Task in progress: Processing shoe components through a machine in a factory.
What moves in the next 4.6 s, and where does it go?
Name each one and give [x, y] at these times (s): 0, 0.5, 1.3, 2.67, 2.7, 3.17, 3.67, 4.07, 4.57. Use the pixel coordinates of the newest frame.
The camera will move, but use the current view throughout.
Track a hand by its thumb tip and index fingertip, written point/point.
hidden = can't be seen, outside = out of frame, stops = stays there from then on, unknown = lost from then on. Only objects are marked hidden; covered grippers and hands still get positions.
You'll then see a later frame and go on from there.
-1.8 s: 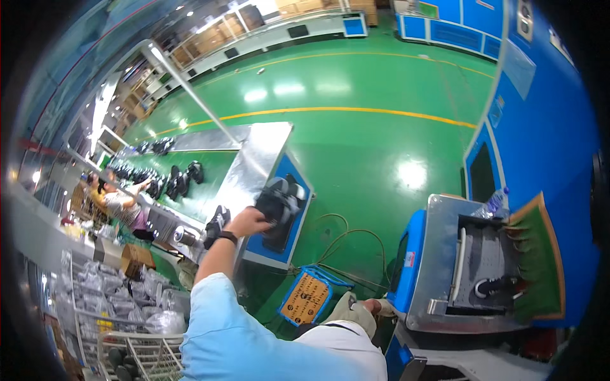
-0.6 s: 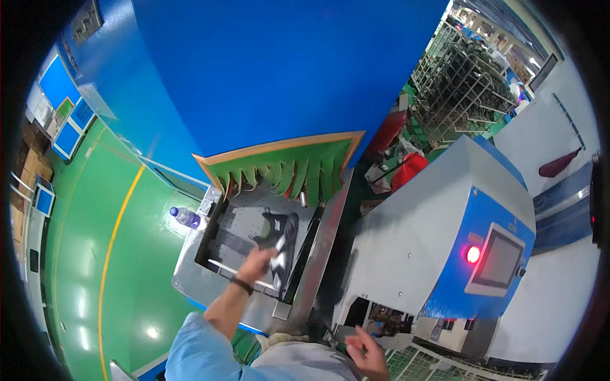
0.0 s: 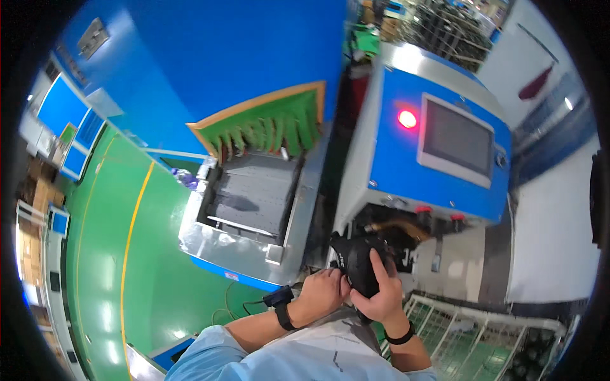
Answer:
black sneaker with white stripes: [362, 265] [410, 287] [402, 250] hidden hidden [398, 347] [245, 234] [229, 241] [229, 241]
black sneaker with white stripes: hidden hidden hidden hidden hidden hidden [227, 163] [227, 163] [238, 175]
left hand: [345, 280]/[337, 280] [355, 288]/[351, 298] [327, 272]/[322, 278] [370, 289]/[364, 293] [376, 294]/[369, 297] [402, 327]/[395, 326] [235, 251]/[233, 248] [234, 214]/[227, 209] [245, 189]/[244, 190]
right hand: [356, 288]/[379, 249] [405, 288]/[424, 259] [388, 256]/[413, 254] outside unknown

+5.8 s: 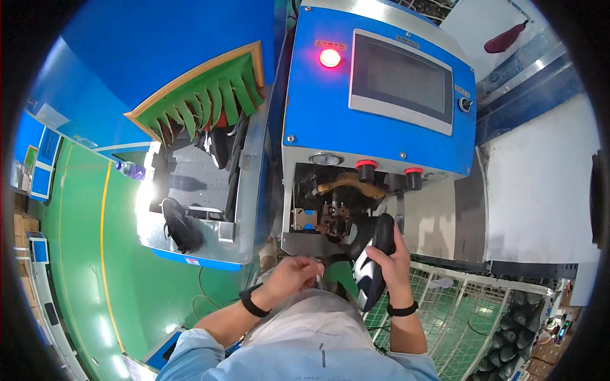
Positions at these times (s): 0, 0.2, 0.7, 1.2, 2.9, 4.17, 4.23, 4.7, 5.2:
black sneaker with white stripes: [181, 227] [181, 227] [181, 227] [181, 227] hidden outside outside hidden hidden
black sneaker with white stripes: [372, 259] [358, 239] [350, 213] [352, 256] [305, 285] outside outside hidden hidden
left hand: [325, 269]/[319, 281] [314, 246]/[312, 256] [309, 242]/[312, 246] [326, 251]/[325, 269] [254, 275]/[255, 258] outside outside [202, 200]/[188, 189] [207, 164]/[213, 165]
right hand: [370, 247]/[390, 221] [353, 230]/[379, 198] [348, 220]/[383, 204] [343, 275]/[382, 259] outside [308, 227]/[306, 215] [312, 226]/[310, 214] [315, 233]/[316, 221] [287, 246]/[290, 233]

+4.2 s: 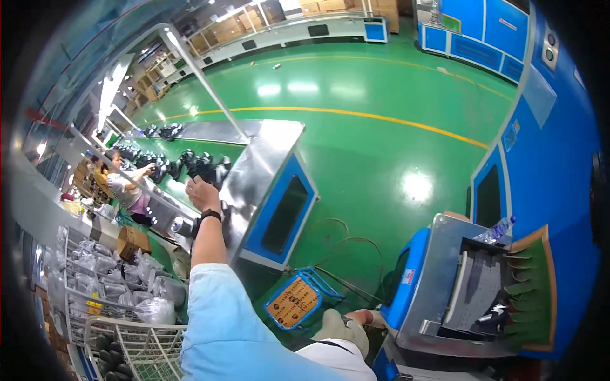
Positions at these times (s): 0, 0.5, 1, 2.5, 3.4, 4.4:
black sneaker with white stripes: [491, 317] [491, 317] [488, 318] outside outside outside
left hand: [205, 185]/[200, 180] [460, 299]/[470, 283] [486, 307]/[482, 310] outside outside outside

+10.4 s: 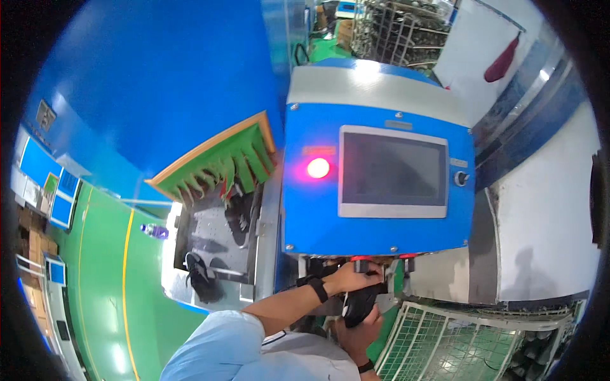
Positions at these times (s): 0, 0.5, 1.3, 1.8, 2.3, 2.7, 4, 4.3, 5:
black sneaker with white stripes: [201, 277] [201, 277] [201, 277] [201, 277] [201, 277] [201, 277] hidden hidden [187, 278]
black sneaker with white stripes: [362, 297] [358, 302] [360, 306] [358, 309] [358, 337] [329, 358] hidden outside [211, 270]
dark green shoe last: hidden hidden hidden hidden [363, 291] [357, 302] hidden hidden hidden
left hand: [383, 281]/[381, 274] [379, 289]/[373, 284] [367, 288]/[365, 285] [366, 296]/[364, 295] [339, 315]/[336, 306] [327, 337]/[330, 342] outside outside/[363, 379] [216, 295]/[212, 293]
right hand: [345, 317]/[378, 305] [340, 317]/[372, 305] [346, 318]/[374, 302] [344, 321]/[372, 305] [355, 363]/[377, 339] [356, 336]/[375, 318] unknown

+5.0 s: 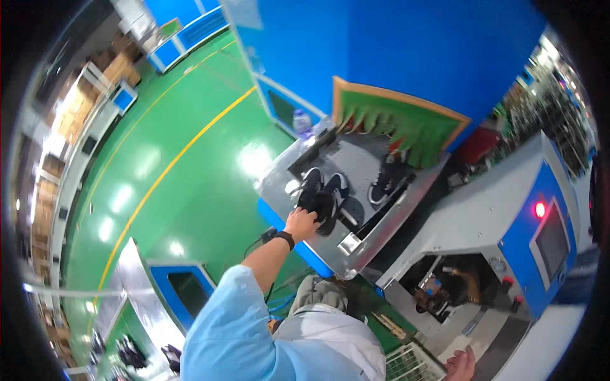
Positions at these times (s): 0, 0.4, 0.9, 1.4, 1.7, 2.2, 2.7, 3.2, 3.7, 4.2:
black sneaker with white stripes: [309, 192] [229, 279] [125, 348] hidden hidden hidden hidden hidden hidden hidden
black sneaker with white stripes: [331, 202] [250, 270] [136, 340] hidden hidden hidden hidden hidden hidden hidden
black sneaker with white stripes: [386, 179] [386, 179] [386, 179] [401, 178] [390, 176] [450, 269] [439, 353] [458, 312] [461, 304] [436, 335]
dark green shoe last: hidden hidden hidden hidden hidden [432, 244] [433, 322] [440, 317] [446, 311] [452, 306]
left hand: [318, 226]/[313, 221] [244, 294]/[239, 292] [152, 319]/[148, 319] [401, 197]/[388, 186] [388, 183]/[383, 181] [418, 283]/[419, 263] [411, 321]/[406, 328] [398, 314]/[390, 311] [397, 301]/[392, 299] [419, 318]/[407, 337]
right hand: [467, 354]/[467, 347] [433, 301]/[437, 293] [430, 297]/[430, 290] [434, 337]/[437, 332] [416, 336]/[418, 332] [429, 295]/[464, 269] [438, 355]/[442, 335] [441, 311]/[473, 296] [444, 304]/[472, 307] [401, 350]/[437, 350]

